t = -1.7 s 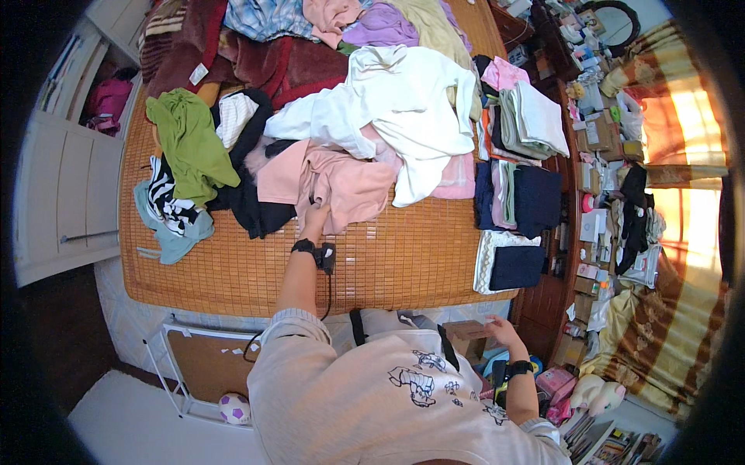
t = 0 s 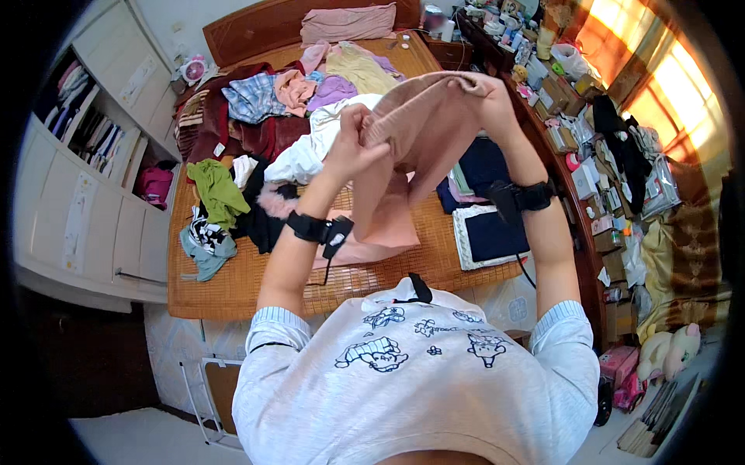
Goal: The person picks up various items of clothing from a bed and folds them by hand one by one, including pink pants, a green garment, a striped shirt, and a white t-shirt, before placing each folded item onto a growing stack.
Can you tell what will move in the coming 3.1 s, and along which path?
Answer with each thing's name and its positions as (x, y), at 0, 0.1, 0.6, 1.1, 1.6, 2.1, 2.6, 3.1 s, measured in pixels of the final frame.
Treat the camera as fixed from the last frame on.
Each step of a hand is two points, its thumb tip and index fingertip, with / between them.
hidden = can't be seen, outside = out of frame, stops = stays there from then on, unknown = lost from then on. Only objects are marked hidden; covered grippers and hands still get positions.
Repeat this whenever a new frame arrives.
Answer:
pink pants: (402, 151) (407, 154) (439, 190) (465, 211) (477, 224) (469, 221) (451, 231) (442, 248)
left hand: (385, 146)/(368, 111) (385, 146)/(369, 111) (410, 126)/(407, 92) (409, 147)/(407, 139) (415, 171)/(421, 167) (419, 177)/(418, 163) (423, 192)/(408, 176) (389, 167)/(398, 157)
right hand: (449, 95)/(440, 88) (464, 85)/(456, 80) (525, 89)/(513, 81) (547, 110)/(539, 96) (539, 141)/(549, 132) (505, 137)/(506, 115) (486, 137)/(492, 128) (457, 208)/(473, 197)

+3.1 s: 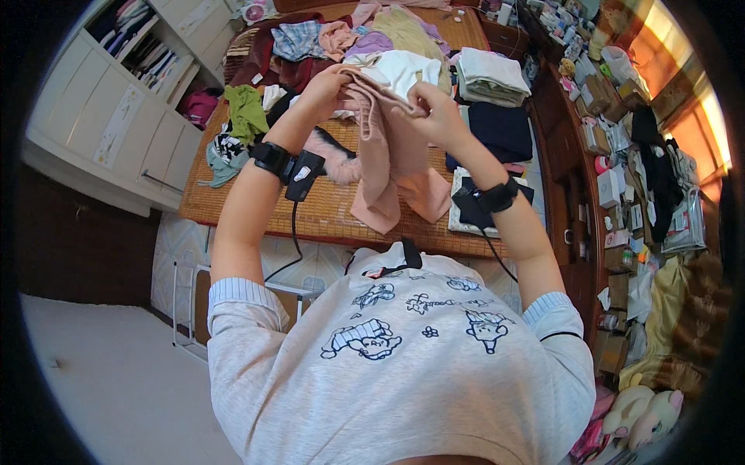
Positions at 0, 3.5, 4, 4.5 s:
pink pants: (387, 157) (323, 105) (282, 102) (225, 160)
right hand: (396, 112)/(416, 106) (352, 74)/(347, 57) (357, 177)/(352, 169) (404, 200)/(401, 197)

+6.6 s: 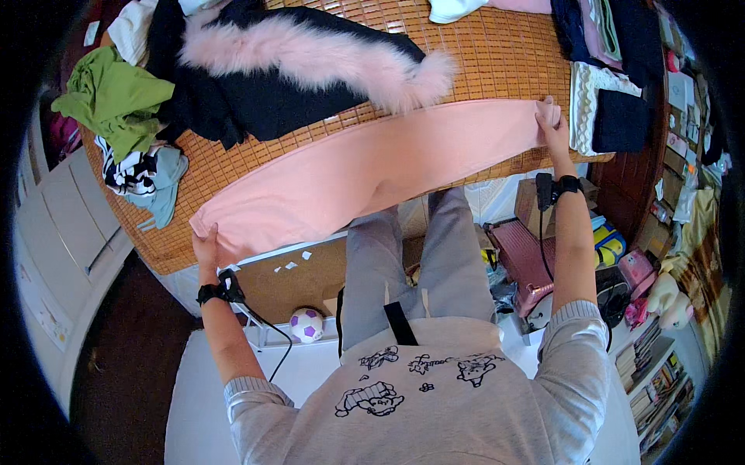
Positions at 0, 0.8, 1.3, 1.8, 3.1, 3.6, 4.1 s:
pink pants: (367, 169) (367, 167) (358, 171) (360, 179) (477, 136) (468, 130) (488, 124)
left hand: (215, 223)/(204, 219) (206, 222)/(199, 220) (193, 230)/(183, 230) (202, 242)/(198, 241) (425, 189)/(424, 153) unknown
right hand: (538, 115)/(549, 113) (523, 128)/(538, 111) (516, 127)/(533, 104) (480, 146)/(485, 120) (549, 146)/(559, 128) (505, 139)/(530, 110) (512, 107)/(522, 71)

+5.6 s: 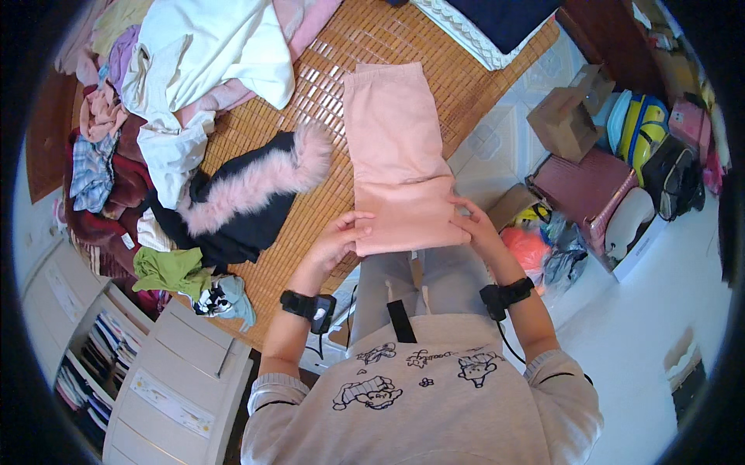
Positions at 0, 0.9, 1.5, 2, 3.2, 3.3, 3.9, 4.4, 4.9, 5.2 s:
pink pants: (398, 163) (395, 107) (406, 96) (408, 101) (441, 106) (461, 72) outside outside outside outside
left hand: (367, 229)/(371, 211) (394, 137)/(394, 86) (407, 121)/(378, 76) (406, 122)/(367, 77) (417, 142)/(412, 143) (434, 117)/(421, 115) (505, 15)/outside (518, 29)/outside (508, 53)/(480, 26) (410, 152)/(420, 155)
right hand: (453, 219)/(450, 198) (402, 147)/(396, 98) (415, 76)/(413, 51) (412, 54)/(413, 56) (466, 87)/(458, 66) (487, 59)/(479, 37) outside outside stops

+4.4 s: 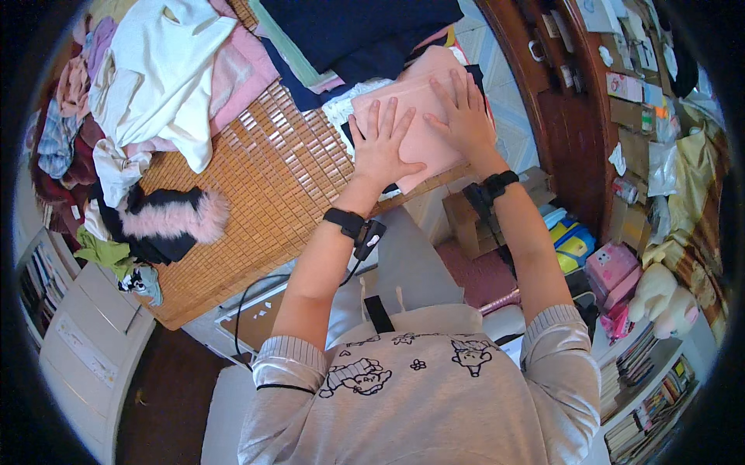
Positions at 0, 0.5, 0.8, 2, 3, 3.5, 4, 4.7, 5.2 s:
black garment with pink fur trim: (166, 223) (166, 223) (166, 223) (166, 223) (182, 198) (217, 237) (219, 223) (244, 199) (248, 198)
pale teal green garment: (147, 285) (147, 285) (147, 285) (147, 285) (147, 285) (147, 285) (147, 285) (152, 282) (183, 284)
black and white striped shirt: (130, 280) (130, 280) (130, 280) (130, 280) (130, 280) (130, 280) (130, 280) (144, 255) (181, 259)
left hand: (420, 166)/(413, 110) (398, 185)/(386, 148) (290, 231)/(301, 231) (208, 259)/(215, 257) (187, 244)/(201, 239) (237, 284)/(248, 289) (169, 268)/(168, 267) (163, 260)/(166, 257) (204, 279)/(209, 272)
right hand: (429, 114)/(433, 79) (433, 111)/(437, 76) (430, 111)/(437, 78) (401, 210)/(405, 210) (379, 261)/(388, 259) (254, 283)/(247, 246) (220, 257)/(212, 244) (241, 247)/(245, 234) (237, 255)/(246, 242)

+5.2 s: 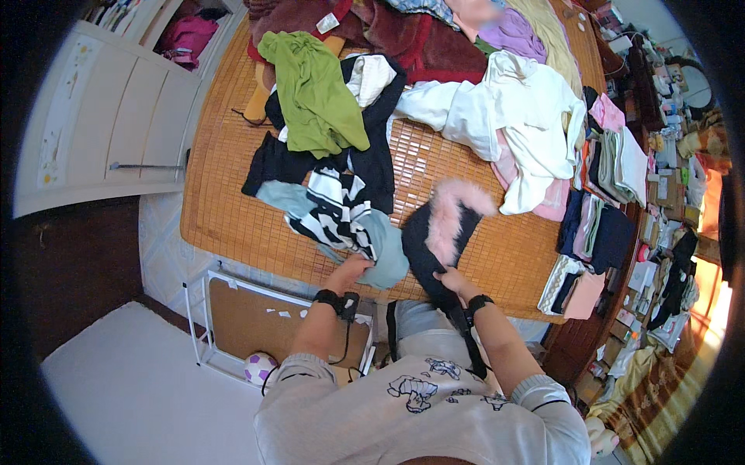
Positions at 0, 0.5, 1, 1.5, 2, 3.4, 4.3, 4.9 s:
black garment with pink fur trim: (442, 238) (475, 227) (447, 86) (447, 60) stops
pale teal green garment: (367, 246) (427, 247) (355, 204) (485, 276) (589, 305) (578, 384) (588, 388) (579, 396)
black and white striped shirt: (338, 212) (376, 203) (365, 200) (351, 139) (386, 158) stops
left hand: (373, 260)/(378, 258) (406, 254)/(418, 246) (318, 159)/(328, 170) (381, 115)/(399, 118) (508, 217)/(506, 204) (570, 334)/(581, 312) (554, 345)/(568, 333) (534, 343)/(543, 341)
right hand: (434, 275)/(438, 270) (491, 223)/(487, 216) (535, 154)/(544, 109) (487, 217)/(475, 193) (601, 244)/(577, 218) (583, 335)/(587, 320) (614, 340)/(611, 332) (585, 370)/(580, 361)

